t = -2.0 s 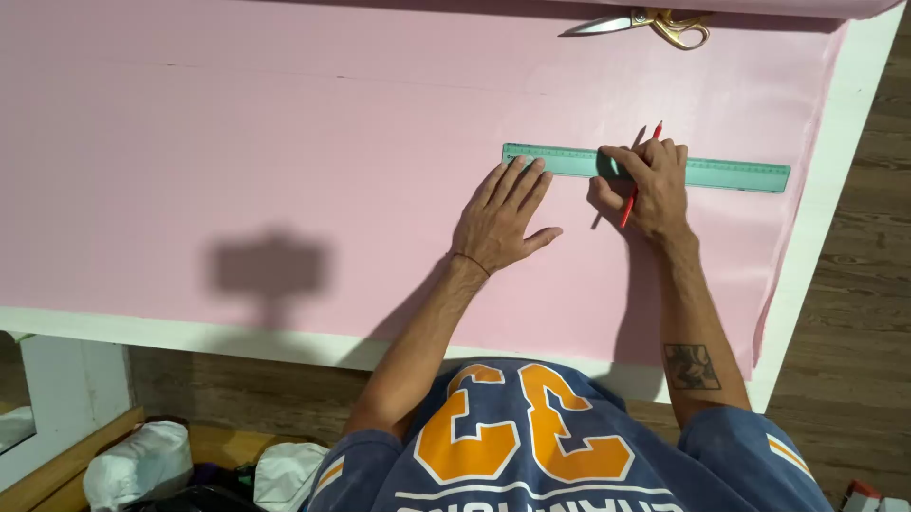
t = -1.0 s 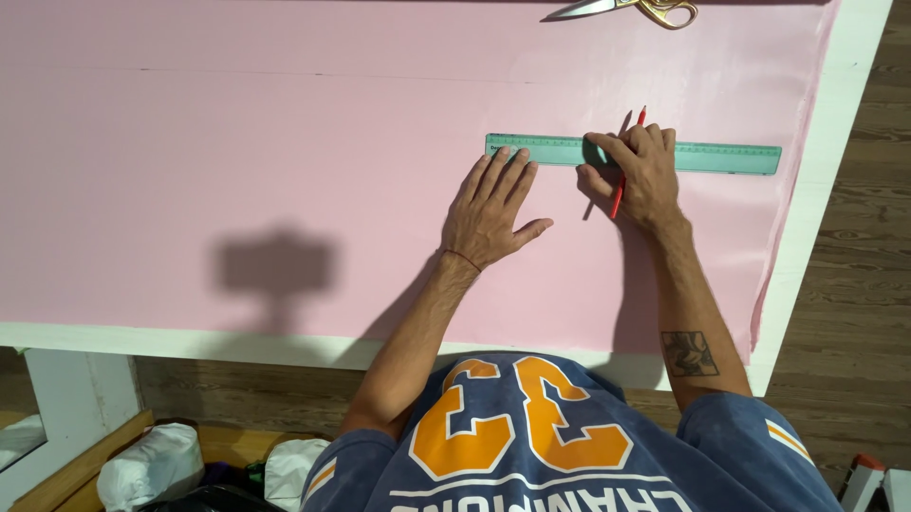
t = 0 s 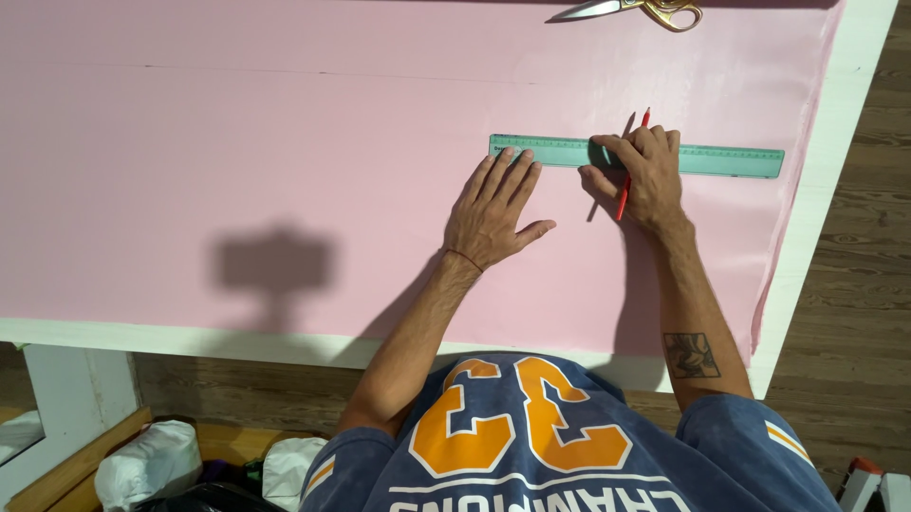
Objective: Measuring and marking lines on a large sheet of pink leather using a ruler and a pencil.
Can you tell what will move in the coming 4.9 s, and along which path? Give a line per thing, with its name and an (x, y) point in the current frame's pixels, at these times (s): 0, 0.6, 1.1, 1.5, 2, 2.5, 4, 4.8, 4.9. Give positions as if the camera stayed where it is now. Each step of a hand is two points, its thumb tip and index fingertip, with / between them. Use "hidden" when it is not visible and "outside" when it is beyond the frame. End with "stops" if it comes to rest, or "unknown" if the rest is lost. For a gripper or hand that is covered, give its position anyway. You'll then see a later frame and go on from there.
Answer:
green plastic ruler: (636, 156) (638, 155) (640, 151) (640, 150) (638, 149) (642, 149) (644, 196) (549, 183) (543, 186)
red pencil: (633, 165) (581, 122) (552, 124) (551, 125) (555, 119) (557, 117) (739, 236) (662, 229) (657, 230)
left hand: (554, 222)/(537, 164) (556, 220)/(533, 165) (556, 216)/(536, 159) (556, 214)/(535, 158) (557, 214)/(536, 157) (560, 215)/(539, 157) (580, 258)/(565, 212) (479, 239)/(458, 193) (474, 241)/(452, 197)
right hand: (580, 168)/(592, 137) (545, 120)/(553, 111) (518, 135)/(537, 127) (519, 130)/(538, 125) (521, 127)/(540, 120) (523, 124)/(541, 118) (724, 225)/(743, 206) (640, 228)/(664, 199) (633, 229)/(659, 200)

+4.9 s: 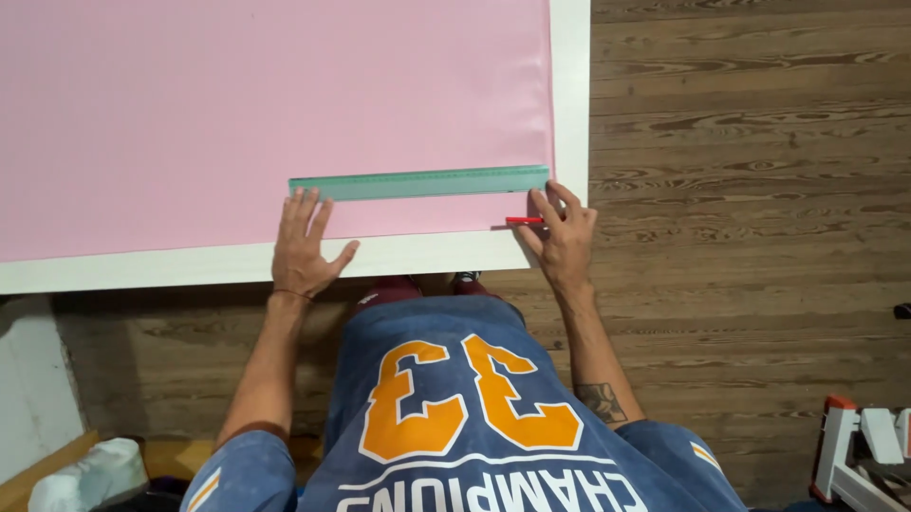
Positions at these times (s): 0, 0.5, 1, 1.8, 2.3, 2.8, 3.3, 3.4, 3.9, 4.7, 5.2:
green plastic ruler: (419, 183) (404, 188) (400, 190) (442, 202) (472, 204) (477, 195) (465, 190) (465, 189) (481, 201) (501, 199) (502, 200)
red pencil: (532, 220) (518, 228) (512, 230) (555, 239) (497, 194) (422, 176) (418, 174) (416, 173) (478, 172) (537, 232) (536, 233)
left hand: (359, 240)/(331, 200) (342, 244)/(316, 206) (337, 245)/(310, 207) (374, 257)/(351, 220) (408, 250)/(385, 213) (418, 245)/(398, 207) (411, 239)/(394, 203) (411, 238)/(394, 202) (420, 259)/(404, 212) (428, 252)/(406, 211) (428, 250)/(407, 211)
right hand: (512, 220)/(531, 192) (493, 226)/(514, 198) (489, 229)/(510, 200) (531, 239)/(549, 211) (453, 179)/(454, 186) (380, 185)/(398, 177) (378, 178)/(395, 175) (376, 177)/(394, 174) (446, 139)/(449, 128) (512, 210)/(517, 185) (514, 208)/(517, 186)

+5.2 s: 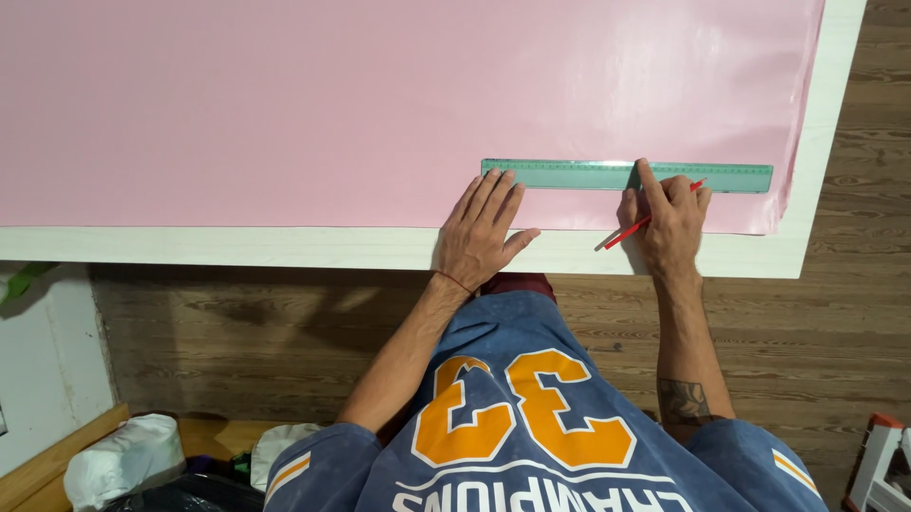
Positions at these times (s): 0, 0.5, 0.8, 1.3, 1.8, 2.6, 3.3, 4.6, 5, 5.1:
green plastic ruler: (626, 175) (630, 176) (635, 176) (634, 175) (634, 172) (637, 176) (428, 218) (416, 237) stops
red pencil: (655, 213) (664, 218) (633, 154) (559, 153) (556, 149) (558, 149) (558, 344) (454, 389) stops
left hand: (541, 229)/(520, 184) (543, 227)/(521, 185) (545, 223)/(525, 183) (545, 219)/(526, 184) (546, 216)/(529, 182) (548, 220)/(531, 183) (420, 211)/(384, 140) (416, 256)/(407, 150) stops
right hand: (629, 186)/(637, 161) (645, 183)/(650, 155) (605, 121)/(600, 117) (510, 158)/(524, 151) (506, 155)/(521, 150) (510, 157)/(521, 153) (537, 323)/(517, 306) (439, 366)/(433, 347) stops

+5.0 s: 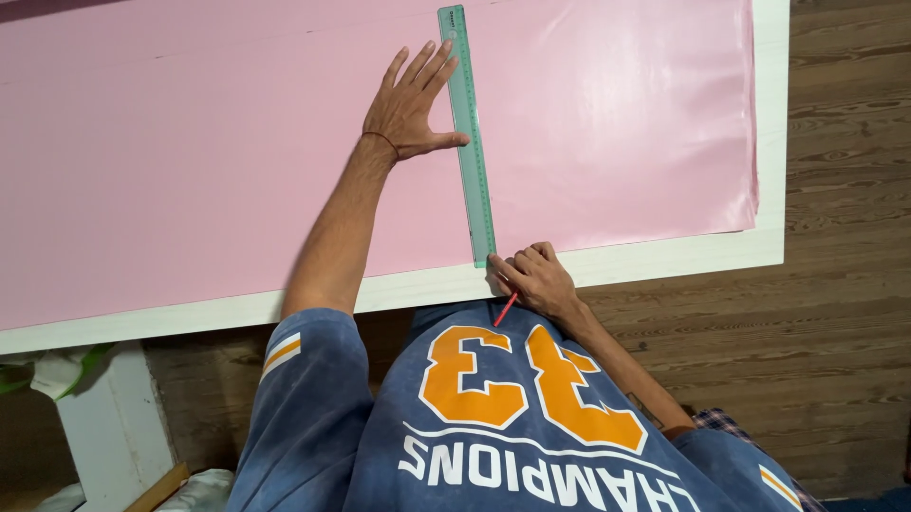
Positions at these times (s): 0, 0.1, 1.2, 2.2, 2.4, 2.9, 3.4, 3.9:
green plastic ruler: (467, 137) (467, 136) (471, 134) (469, 139) (468, 137) (476, 130) (457, 138) (404, 151)
red pencil: (515, 294) (515, 294) (538, 285) (501, 36) (497, 36) (542, 262) (618, 249) (550, 201)
left hand: (471, 149)/(456, 58) (472, 148)/(456, 59) (475, 152)/(459, 59) (472, 153)/(457, 66) (471, 152)/(456, 65) (477, 148)/(465, 61) (463, 153)/(440, 67) (379, 174)/(332, 149)
right hand: (494, 277)/(491, 254) (495, 277)/(491, 253) (516, 263)/(503, 244) (485, 26)/(492, 26) (481, 26)/(492, 30) (520, 260)/(535, 262) (599, 232)/(603, 220) (521, 193)/(514, 177)

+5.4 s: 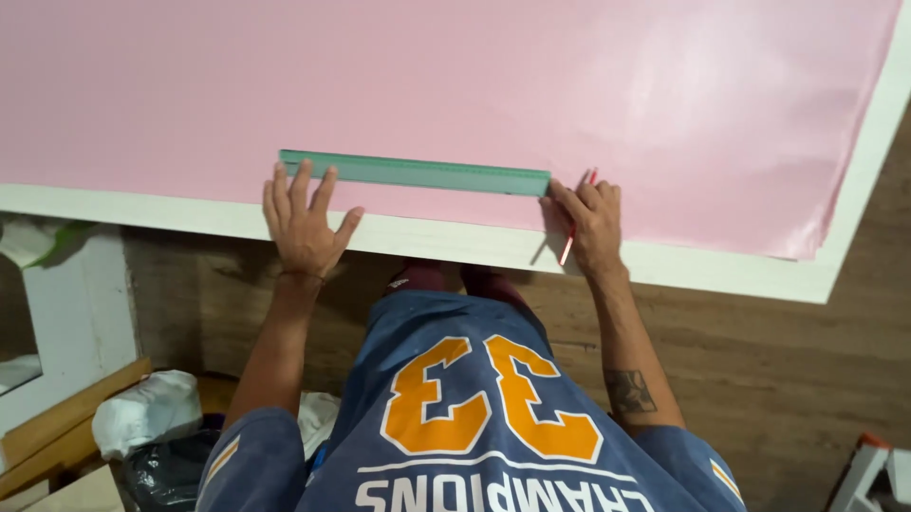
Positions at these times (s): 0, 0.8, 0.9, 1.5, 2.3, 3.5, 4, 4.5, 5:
green plastic ruler: (414, 174) (515, 190) (520, 190) (502, 176) (509, 174) (510, 173) (496, 174) stops
red pencil: (576, 219) (440, 161) (447, 160) (445, 150) (496, 93) (441, 143) stops
left hand: (365, 207)/(332, 170) (438, 238)/(423, 195) (439, 241)/(430, 192) (428, 228)/(420, 180) (436, 232)/(423, 176) (437, 224)/(422, 177) (426, 219)/(412, 180) stops
right hand: (545, 197)/(548, 185) (400, 168)/(414, 157) (404, 166)/(421, 157) (405, 153)/(421, 151) (471, 80)/(487, 87) (405, 152)/(422, 142) stops

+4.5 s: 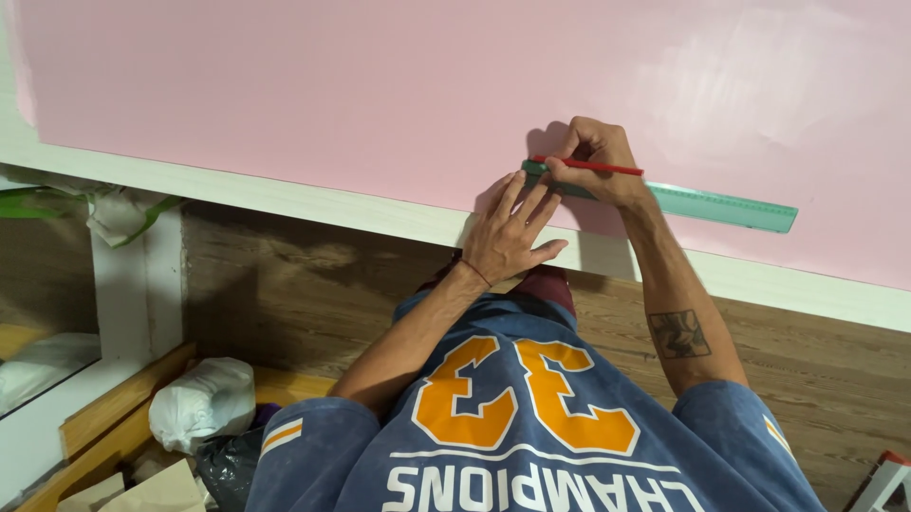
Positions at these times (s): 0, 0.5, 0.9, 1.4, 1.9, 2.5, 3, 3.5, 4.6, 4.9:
green plastic ruler: (659, 198) (660, 199) (654, 218) (635, 155) (660, 155) (666, 150) (671, 147) (675, 148) (752, 162) (752, 159)
red pencil: (588, 165) (588, 164) (677, 196) (733, 258) (805, 226) (817, 227) (821, 224) (821, 220) (664, 122) (665, 118)
left hand: (568, 237)/(556, 195) (569, 239)/(558, 197) (561, 258)/(554, 214) (546, 212)/(527, 167) (566, 204)/(554, 153) (565, 207)/(550, 146) (568, 207)/(551, 144) (575, 208)/(562, 147) (636, 222)/(628, 155) (638, 219)/(630, 152)
right hand: (540, 164)/(557, 163) (542, 162)/(559, 161) (650, 151)/(652, 148) (721, 239)/(738, 214) (772, 203)/(794, 175) (788, 201)/(808, 173) (794, 198)/(814, 170) (786, 194)/(810, 166) (617, 120)/(638, 117) (618, 118)/(637, 114)

